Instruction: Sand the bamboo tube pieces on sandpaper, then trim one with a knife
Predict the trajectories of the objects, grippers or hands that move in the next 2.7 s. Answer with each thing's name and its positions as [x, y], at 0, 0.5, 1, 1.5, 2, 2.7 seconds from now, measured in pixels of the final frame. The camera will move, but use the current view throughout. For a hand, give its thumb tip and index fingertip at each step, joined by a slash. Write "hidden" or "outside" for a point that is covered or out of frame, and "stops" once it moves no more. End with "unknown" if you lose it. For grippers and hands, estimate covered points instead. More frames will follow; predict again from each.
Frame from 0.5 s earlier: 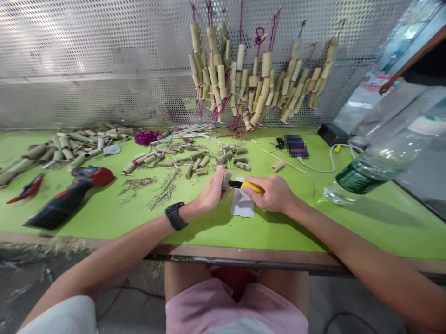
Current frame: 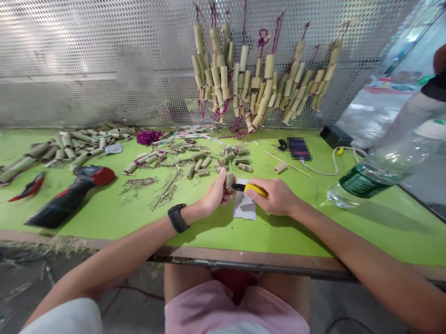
yellow and black utility knife: [253, 189] [258, 176] [255, 189] [261, 173] [254, 189] [253, 191]
left hand: [225, 165]/[231, 185] [233, 172]/[232, 191] [227, 168]/[228, 188] [226, 165]/[229, 187] [231, 166]/[230, 190] [228, 173]/[229, 188]
right hand: [245, 190]/[246, 192] [252, 179]/[254, 183] [245, 193]/[246, 193] [255, 174]/[256, 179] [245, 192]/[245, 190] [244, 193]/[246, 192]

